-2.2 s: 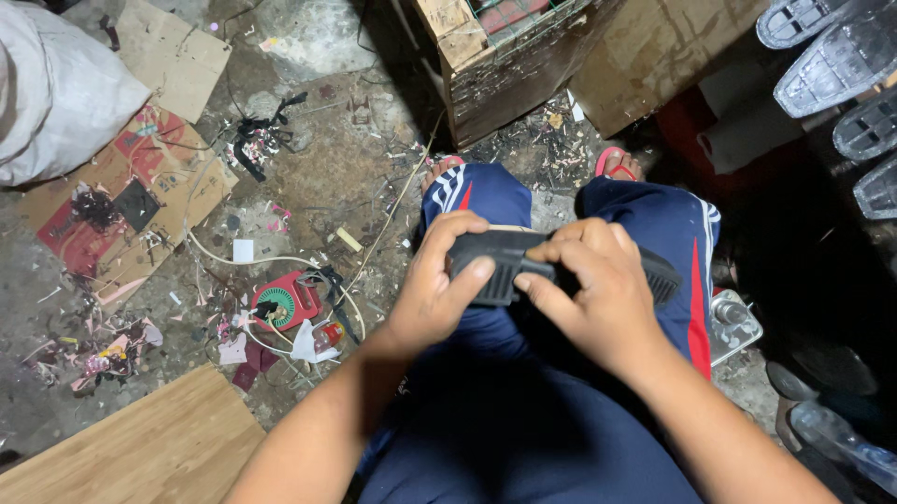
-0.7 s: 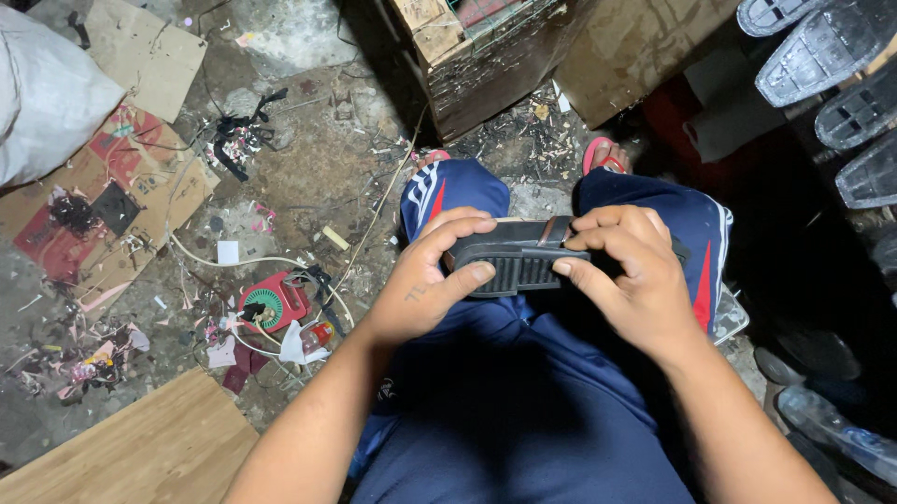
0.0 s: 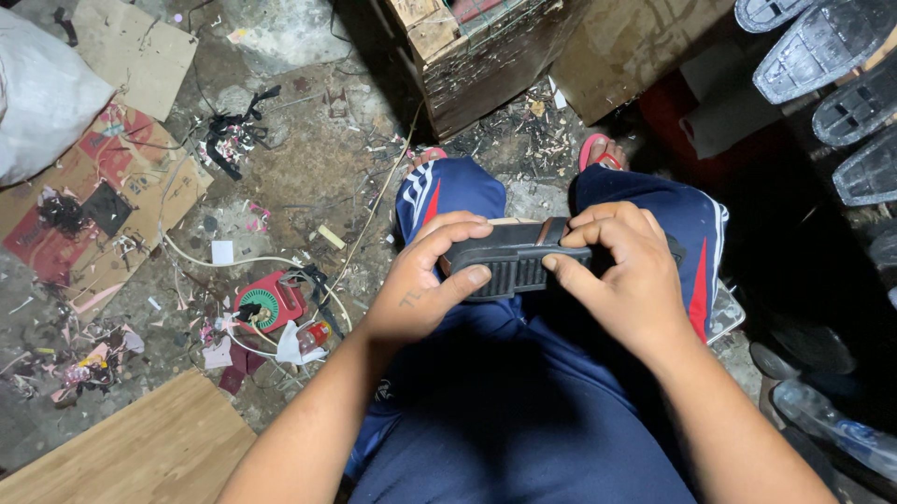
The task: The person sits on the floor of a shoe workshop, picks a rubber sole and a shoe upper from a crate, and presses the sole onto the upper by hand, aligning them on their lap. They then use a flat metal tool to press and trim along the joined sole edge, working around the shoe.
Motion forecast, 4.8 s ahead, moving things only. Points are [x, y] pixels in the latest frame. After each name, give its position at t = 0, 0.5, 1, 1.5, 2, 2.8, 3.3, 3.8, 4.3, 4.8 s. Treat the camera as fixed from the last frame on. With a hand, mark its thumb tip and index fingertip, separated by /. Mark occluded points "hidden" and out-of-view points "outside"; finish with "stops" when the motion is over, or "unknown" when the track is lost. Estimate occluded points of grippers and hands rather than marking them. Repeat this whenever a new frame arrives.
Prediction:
black shoe with ribbed rubber sole: [555, 256] [554, 260] [554, 259] [557, 261] [553, 264] [558, 239] [510, 259] [539, 320] [527, 327] [532, 298]
left hand: [483, 277]/[485, 235] [480, 282]/[485, 239] [479, 284]/[484, 243] [492, 289]/[489, 237] [499, 292]/[487, 246] [486, 199]/[464, 173] [505, 184]/[547, 202] [558, 279]/[580, 252] [564, 299]/[581, 269] [572, 249]/[557, 251]
right hand: [553, 265]/[572, 248] [552, 270]/[585, 250] [552, 264]/[590, 240] [529, 280]/[538, 254] [529, 285]/[538, 243] [607, 279]/[583, 198] [566, 348]/[568, 270] [634, 351]/[662, 305] [646, 362]/[650, 312] [638, 319]/[634, 284]

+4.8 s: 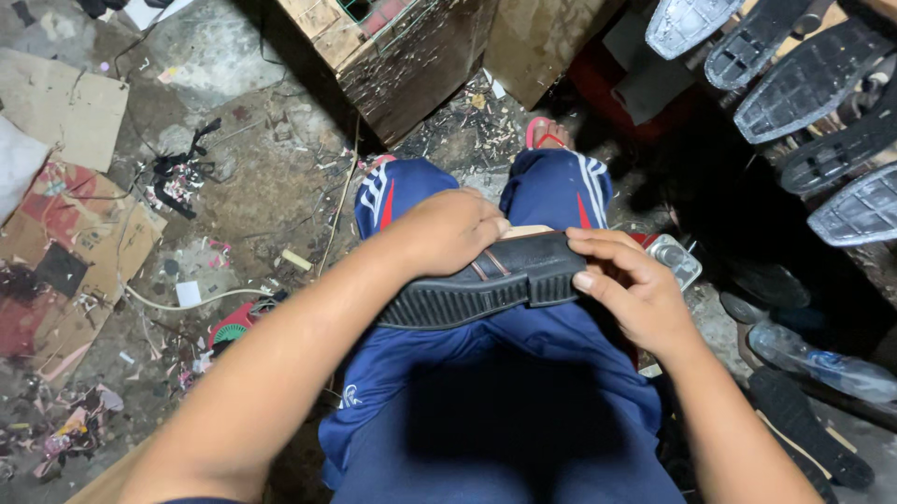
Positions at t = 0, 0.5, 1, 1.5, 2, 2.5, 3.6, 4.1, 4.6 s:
black shoe with ribbed rubber sole: [479, 280] [471, 276] [469, 275] [472, 281] [474, 280] [471, 284] [470, 283] [472, 278] [458, 276]
left hand: [507, 226]/[497, 231] [467, 306]/[477, 268] [481, 291]/[472, 267] [486, 296]/[474, 258] [487, 304]/[481, 260] [487, 307]/[481, 261] [503, 302]/[481, 275] [506, 280]/[486, 256] [419, 297]/[409, 246]
right hand: [581, 282]/[572, 249] [521, 295]/[515, 258] [500, 283]/[508, 269] [504, 291]/[518, 245] [555, 294]/[552, 253] [552, 294]/[540, 256] [521, 299]/[532, 271] [524, 285]/[538, 249] [527, 286]/[534, 250]

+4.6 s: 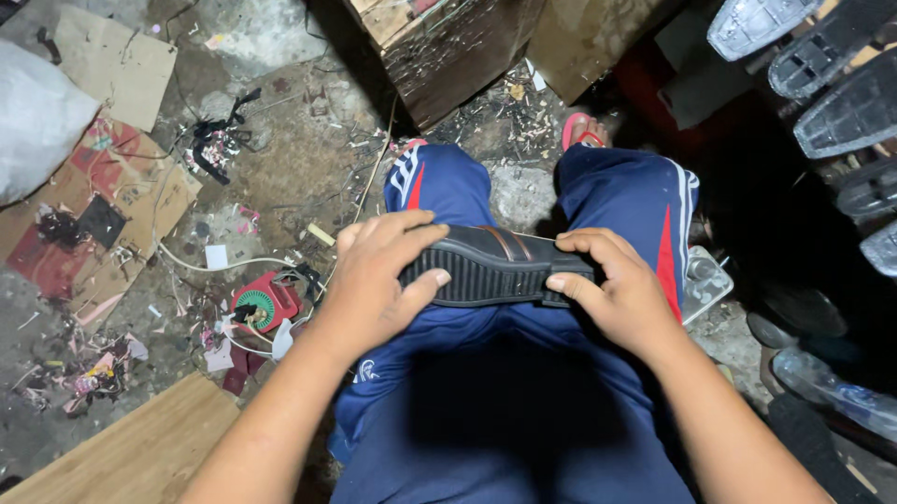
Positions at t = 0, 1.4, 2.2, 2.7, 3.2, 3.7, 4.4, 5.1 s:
black shoe with ribbed rubber sole: [484, 266] [483, 273] [513, 240] [514, 254] [515, 247] [514, 246] [526, 250] [530, 255]
left hand: [444, 283]/[439, 230] [463, 282]/[450, 247] [516, 281]/[526, 176] [496, 278]/[516, 215] [494, 265]/[514, 214] [512, 263]/[512, 224] [514, 261]/[513, 229] [532, 268]/[506, 237]
right hand: [553, 284]/[563, 248] [495, 277]/[524, 227] [540, 345]/[529, 312] [528, 272]/[542, 219] [534, 260]/[541, 230] [527, 264]/[542, 242] [553, 262]/[568, 242] [575, 271]/[592, 248]

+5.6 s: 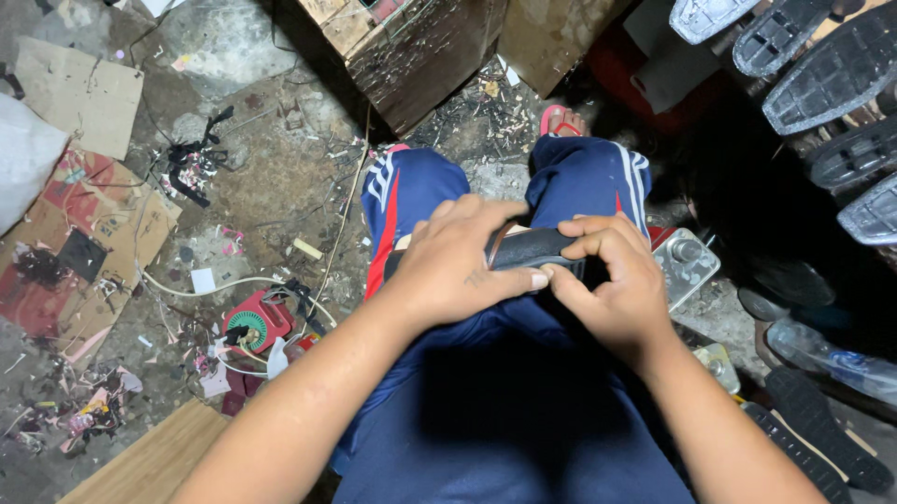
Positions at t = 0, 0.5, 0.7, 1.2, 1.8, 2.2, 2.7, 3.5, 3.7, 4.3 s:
black shoe with ribbed rubber sole: [505, 252] [514, 252] [515, 254] [549, 279] [535, 302] [532, 307] [527, 314] [524, 316] [526, 315] [523, 328]
left hand: [532, 280]/[515, 222] [544, 281]/[533, 233] [549, 283]/[532, 239] [567, 314]/[578, 256] [550, 346]/[567, 278] [541, 352]/[561, 277] [538, 361]/[558, 285] [585, 361]/[579, 301] [583, 357]/[579, 299] [577, 365]/[567, 319]
right hand: [553, 272]/[574, 252] [573, 267]/[594, 251] [572, 267]/[596, 254] [591, 290]/[618, 252] [582, 312]/[607, 292] [588, 321]/[613, 276] [592, 326]/[611, 300] [602, 345]/[619, 299] [602, 338]/[615, 314] [598, 349]/[641, 297]

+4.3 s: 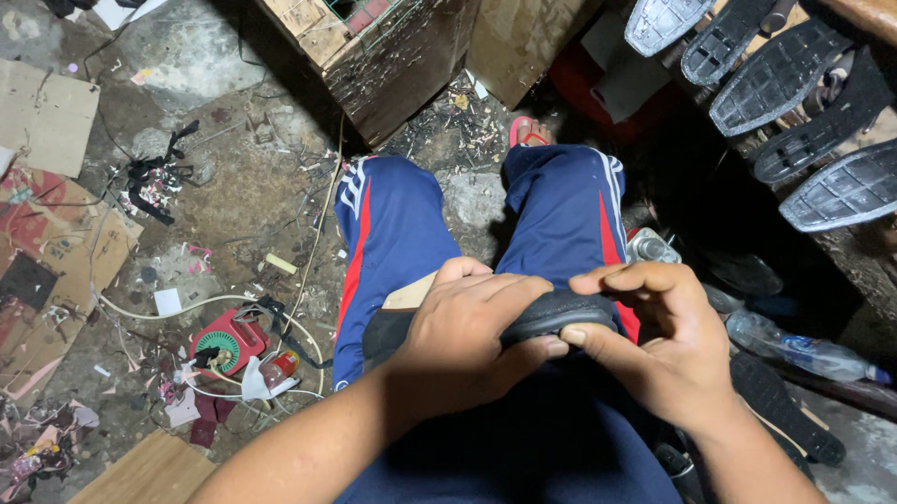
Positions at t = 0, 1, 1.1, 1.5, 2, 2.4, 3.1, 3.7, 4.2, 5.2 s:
black shoe with ribbed rubber sole: [507, 319] [487, 226] [479, 234] [434, 272] [434, 272] [440, 277] [439, 274] [439, 275] [481, 262] [499, 282]
left hand: [560, 349]/[549, 307] [461, 228]/[447, 179] [445, 230]/[423, 180] [389, 281]/[367, 236] [397, 281]/[380, 237] [403, 287]/[384, 252] [404, 293]/[382, 257] [405, 293]/[384, 255] [487, 310]/[471, 207] [510, 314]/[514, 241]
right hand: [578, 336]/[614, 283] [520, 327]/[554, 201] [509, 312]/[530, 203] [474, 316]/[456, 243] [465, 294]/[470, 267] [460, 292]/[473, 244] [453, 305]/[444, 247] [432, 297]/[423, 246] [508, 282]/[501, 229] [523, 292]/[546, 268]

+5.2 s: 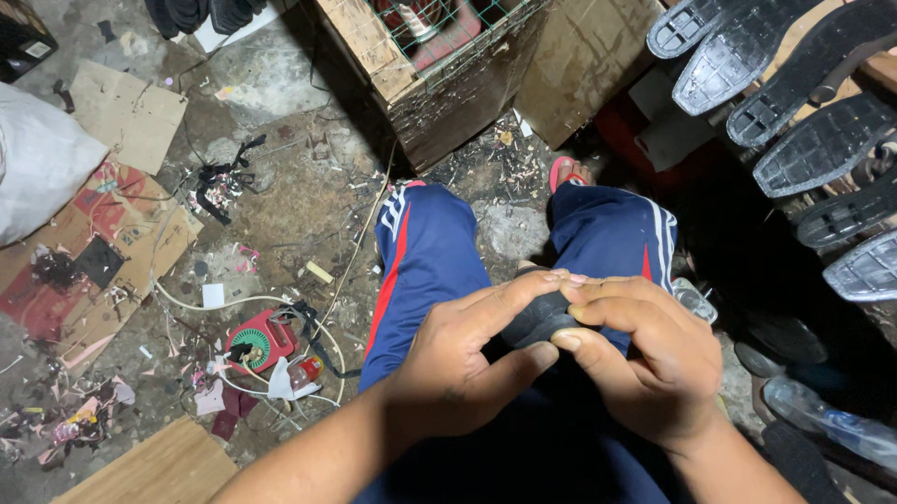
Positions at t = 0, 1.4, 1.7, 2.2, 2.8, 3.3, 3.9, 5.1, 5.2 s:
black shoe with ribbed rubber sole: [538, 319] [480, 310] [474, 308] [485, 308] [486, 308] [479, 309] [484, 308] [485, 295] [484, 288]
left hand: [547, 350]/[557, 283] [472, 312]/[462, 283] [455, 306]/[457, 280] [465, 304]/[454, 288] [425, 304]/[435, 274] [435, 317]/[435, 284] [435, 321]/[433, 289] [384, 252]/[397, 232] [396, 264]/[408, 224]
right hand: [560, 331]/[584, 311] [489, 324]/[500, 301] [480, 325]/[490, 295] [478, 319]/[510, 285] [457, 321]/[464, 297] [451, 324]/[467, 297] [461, 331]/[468, 288] [548, 332]/[536, 280] [555, 319]/[523, 294]

